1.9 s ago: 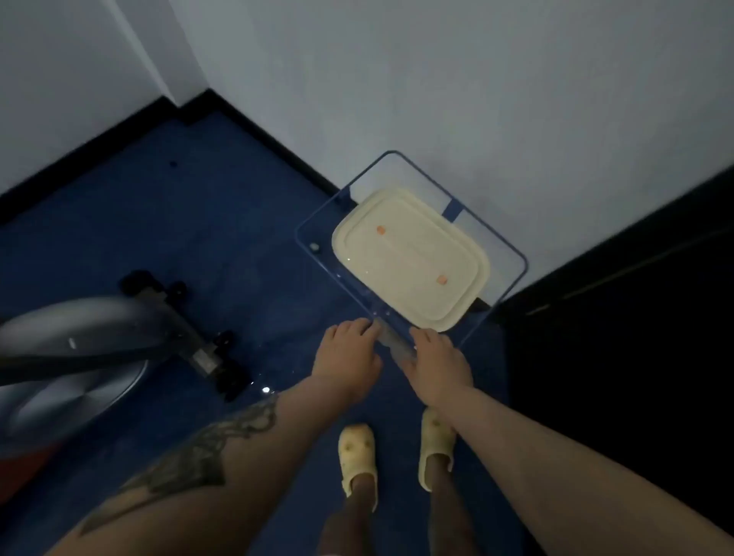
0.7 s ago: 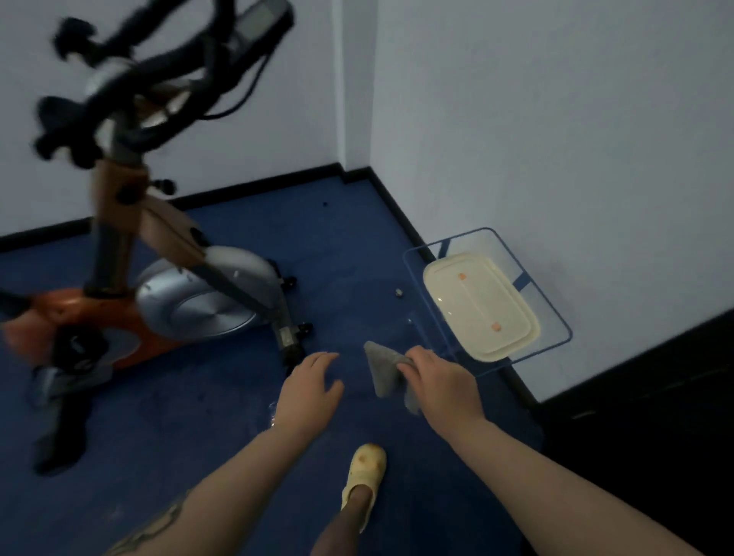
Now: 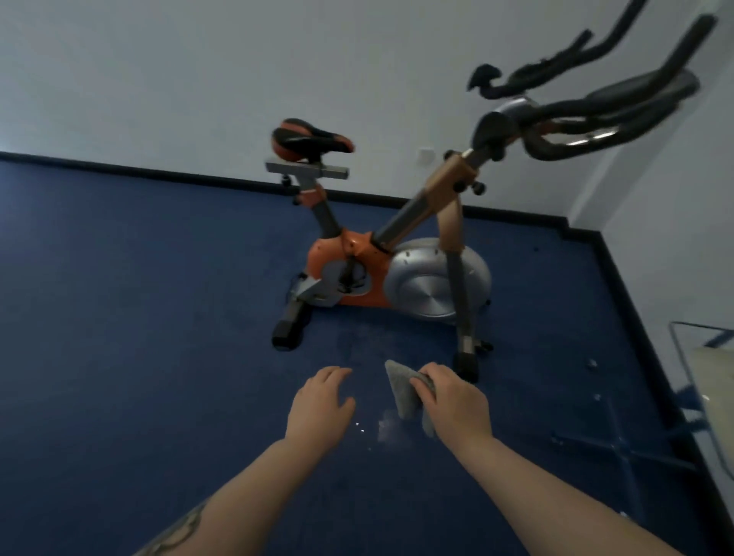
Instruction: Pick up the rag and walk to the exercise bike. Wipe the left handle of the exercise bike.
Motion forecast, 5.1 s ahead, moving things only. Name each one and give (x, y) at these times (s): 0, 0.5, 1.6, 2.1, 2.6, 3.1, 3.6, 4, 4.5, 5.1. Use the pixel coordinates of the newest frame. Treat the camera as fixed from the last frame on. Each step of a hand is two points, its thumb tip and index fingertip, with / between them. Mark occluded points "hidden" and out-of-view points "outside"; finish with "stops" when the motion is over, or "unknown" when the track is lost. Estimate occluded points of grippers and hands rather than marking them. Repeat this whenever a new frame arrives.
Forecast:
gray cloth rag: (406, 391) (209, 312) (162, 164) (202, 132) (276, 98) (333, 90) (371, 95) (424, 84) (492, 47) (491, 79)
left hand: (350, 393)/(348, 362) (148, 323)/(155, 300) (137, 160)/(143, 152) (191, 122)/(201, 116) (261, 90)/(272, 87) (327, 79)/(339, 78) (370, 93)/(382, 94) (427, 88)/(440, 86) (487, 66)/(497, 60) (502, 60)/(501, 59)
right hand: (415, 377)/(421, 385) (220, 296)/(222, 310) (164, 156)/(173, 164) (208, 124)/(212, 130) (278, 95)/(279, 102) (337, 86)/(336, 92) (377, 91)/(372, 95) (430, 77)/(423, 84) (488, 45)/(487, 56) (484, 79)/(495, 79)

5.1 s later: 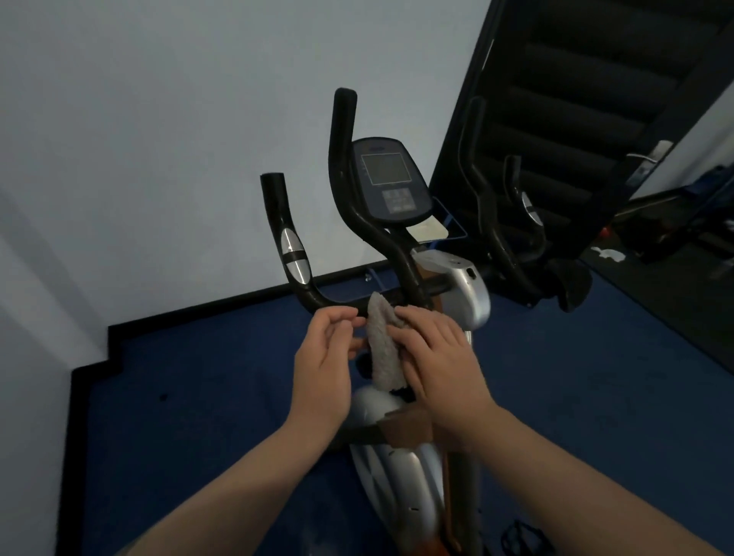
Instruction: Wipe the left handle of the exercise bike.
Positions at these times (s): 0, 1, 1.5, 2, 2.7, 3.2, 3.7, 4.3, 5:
gray cloth rag: (384, 342) (386, 333) (396, 334) (384, 320) (381, 325) (391, 333) (400, 360) (381, 338) (382, 331)
left hand: (342, 321)/(360, 316) (366, 331)/(386, 330) (361, 332)/(382, 332) (359, 332)/(381, 335) (359, 331)/(385, 331) (360, 331)/(386, 336) (357, 332)/(382, 333) (354, 332)/(380, 348) (356, 334)/(371, 347)
right hand: (401, 352)/(390, 330) (403, 337)/(393, 320) (404, 323)/(396, 308) (391, 304)/(394, 306) (386, 318)/(378, 299) (399, 316)/(387, 301) (408, 359)/(398, 342) (395, 340)/(388, 323) (384, 307)/(384, 304)

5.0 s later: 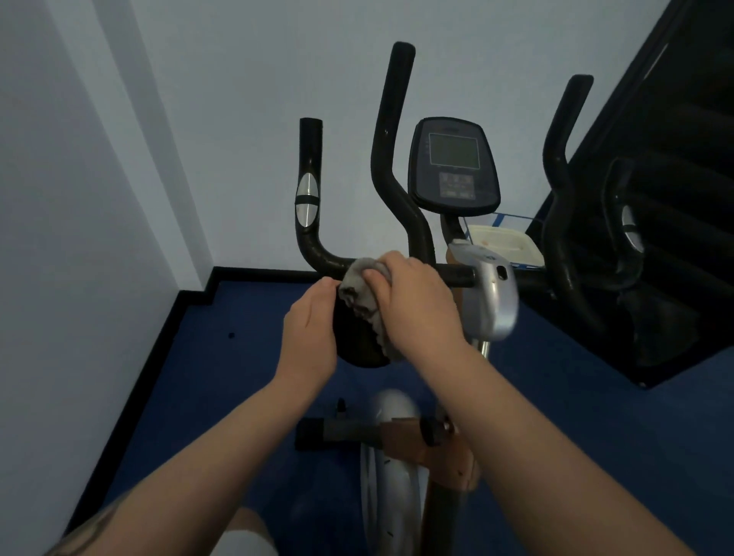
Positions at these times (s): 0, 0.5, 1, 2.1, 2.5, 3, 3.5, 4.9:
gray cloth rag: (362, 293) (372, 297) (361, 305) (350, 320) (366, 322) (368, 294) (379, 302) (369, 295)
left hand: (329, 284)/(346, 306) (329, 279)/(357, 298) (324, 280)/(352, 307) (316, 278)/(352, 312) (334, 277)/(352, 294) (336, 260)/(358, 271) (335, 266)/(357, 270) (331, 268)/(355, 274)
right hand: (368, 266)/(377, 269) (380, 273)/(400, 288) (370, 293)/(368, 270) (365, 322)/(360, 303) (384, 312)/(379, 299) (372, 275)/(382, 274) (384, 290)/(394, 290) (382, 273)/(381, 268)

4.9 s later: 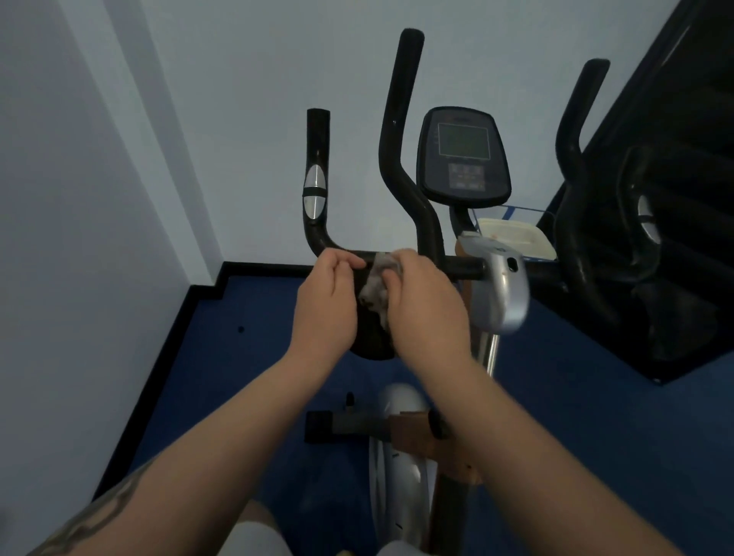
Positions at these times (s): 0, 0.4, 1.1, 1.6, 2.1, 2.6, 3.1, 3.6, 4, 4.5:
gray cloth rag: (377, 287) (376, 288) (380, 287) (357, 284) (371, 268) (382, 278) (387, 300) (366, 292) (376, 303) (387, 291)
right hand: (390, 265)/(390, 260) (388, 264)/(388, 258) (389, 275)/(385, 260) (368, 273)/(365, 262) (372, 248)/(377, 243) (385, 264)/(398, 266) (389, 303)/(393, 282) (375, 278)/(374, 272) (394, 299)/(389, 285) (385, 287)/(397, 266)

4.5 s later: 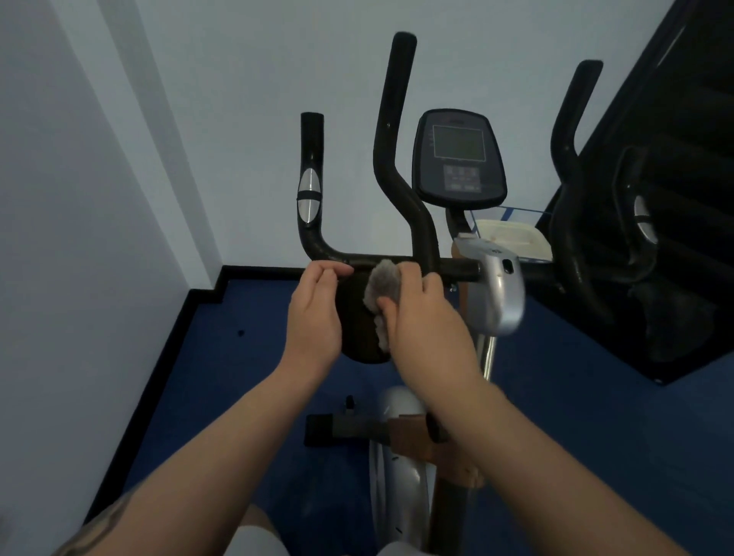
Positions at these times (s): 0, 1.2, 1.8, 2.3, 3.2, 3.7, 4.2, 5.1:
gray cloth rag: (381, 293) (382, 287) (384, 282) (384, 293) (375, 287) (389, 297) (377, 296) (441, 300)
left hand: (327, 272)/(352, 274) (328, 273)/(353, 276) (330, 274)/(354, 277) (336, 270)/(357, 274) (330, 272)/(353, 279) (329, 275)/(355, 279) (327, 273)/(354, 280) (348, 263)/(365, 265)
right hand: (379, 290)/(392, 269) (382, 273)/(394, 268) (385, 273)/(393, 273) (387, 284)/(393, 278) (377, 261)/(393, 268) (389, 288)/(398, 277) (378, 306)/(384, 279) (444, 263)/(431, 252)

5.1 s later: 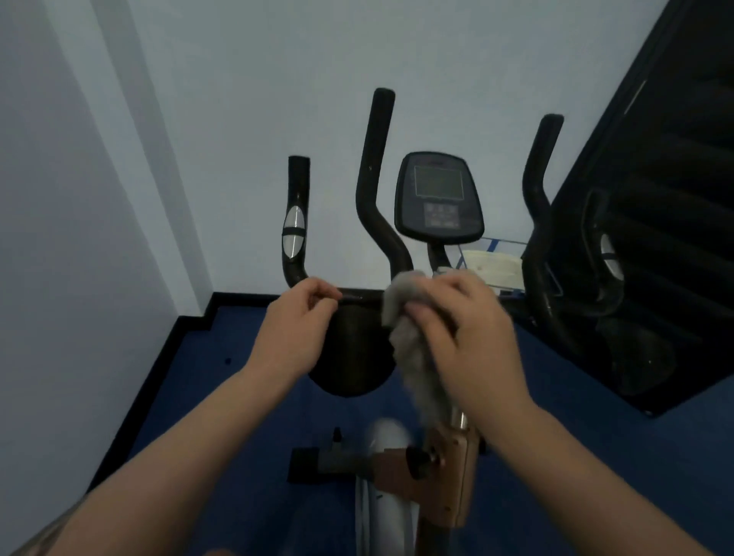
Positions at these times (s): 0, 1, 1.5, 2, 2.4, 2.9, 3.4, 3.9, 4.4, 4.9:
gray cloth rag: (411, 335) (397, 298) (402, 299) (398, 302) (408, 320) (399, 305) (386, 252) (365, 221) (358, 187) (361, 157)
left hand: (328, 296)/(344, 299) (354, 285)/(363, 281) (340, 298)/(350, 283) (339, 297)/(352, 284) (338, 297)/(353, 287) (337, 303)/(362, 296) (302, 189)/(316, 167) (339, 139)/(343, 152) (326, 132)/(329, 145) (322, 130)/(327, 149)
right hand: (412, 300)/(402, 289) (406, 287)/(403, 274) (406, 307)/(410, 284) (406, 308)/(404, 284) (405, 333)/(407, 305) (405, 315)/(406, 289) (393, 238)/(393, 220) (372, 222)/(371, 201) (365, 173)/(375, 174) (365, 149)/(373, 147)

